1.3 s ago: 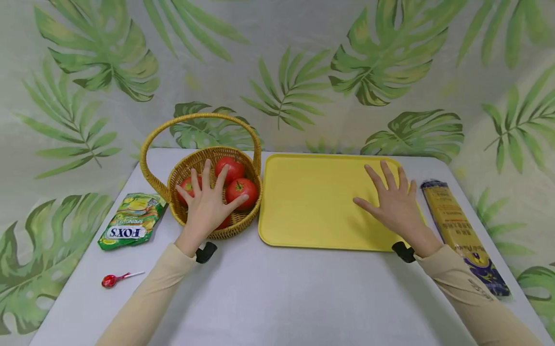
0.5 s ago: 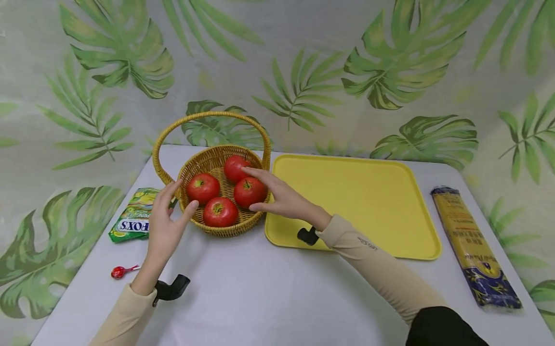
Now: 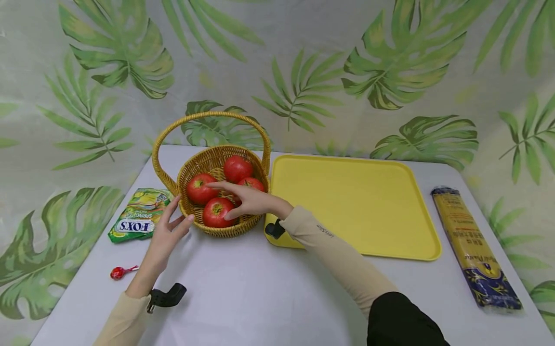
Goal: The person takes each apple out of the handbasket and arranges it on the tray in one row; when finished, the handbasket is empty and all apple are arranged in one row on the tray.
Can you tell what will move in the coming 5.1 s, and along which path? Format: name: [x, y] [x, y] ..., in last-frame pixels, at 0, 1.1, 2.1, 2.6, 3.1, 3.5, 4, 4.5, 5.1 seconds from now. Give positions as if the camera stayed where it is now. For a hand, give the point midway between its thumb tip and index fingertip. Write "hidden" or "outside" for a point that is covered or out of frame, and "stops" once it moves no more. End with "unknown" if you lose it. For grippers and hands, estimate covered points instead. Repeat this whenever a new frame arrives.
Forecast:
red apple: [219, 213] [216, 214] [246, 190] [290, 179] [296, 190] stops
right hand: [221, 201] [217, 213] [245, 186] [289, 175] [295, 187] [292, 189] [294, 180] [260, 183] [243, 193]

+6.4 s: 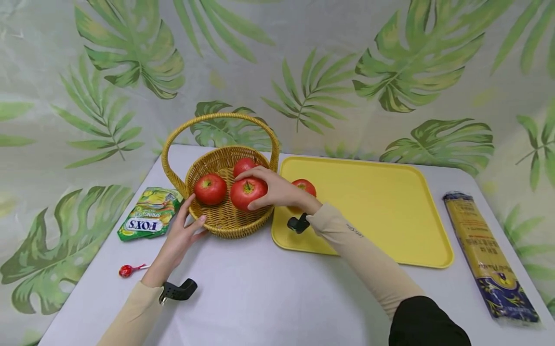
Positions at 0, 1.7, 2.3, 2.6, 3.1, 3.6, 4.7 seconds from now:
red apple: [249, 194] [339, 199] stops
right hand: [246, 193] [337, 194] [339, 188] [327, 179] [258, 183] [222, 175] [211, 186]

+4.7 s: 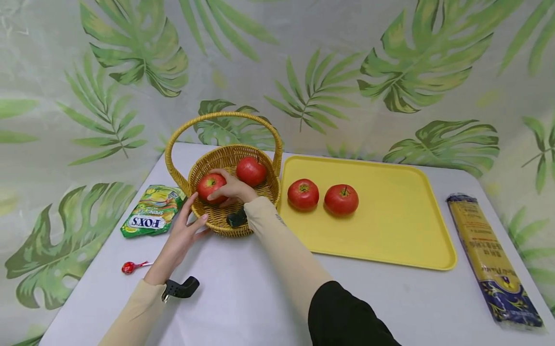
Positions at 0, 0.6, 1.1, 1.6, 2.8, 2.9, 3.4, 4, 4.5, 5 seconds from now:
red apple: [212, 188] [220, 179] [249, 181] [321, 176] [381, 205] stops
right hand: [214, 185] [221, 175] [252, 175] [324, 171] [385, 198] [385, 198] [382, 188] [305, 183] [258, 167] [249, 164]

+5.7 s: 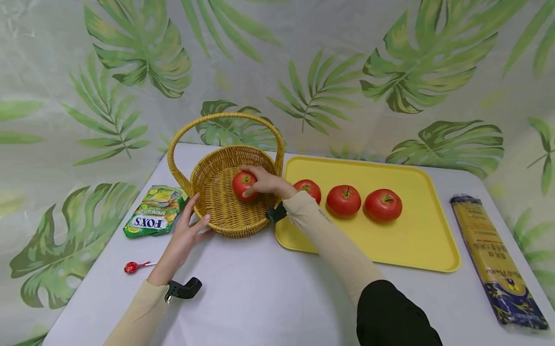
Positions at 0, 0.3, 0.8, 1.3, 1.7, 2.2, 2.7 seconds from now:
red apple: [245, 185] [246, 186] [242, 189] [249, 183] [272, 179] [331, 179] hidden
right hand: [246, 180] [247, 183] [242, 186] [250, 179] [274, 174] [333, 174] unknown

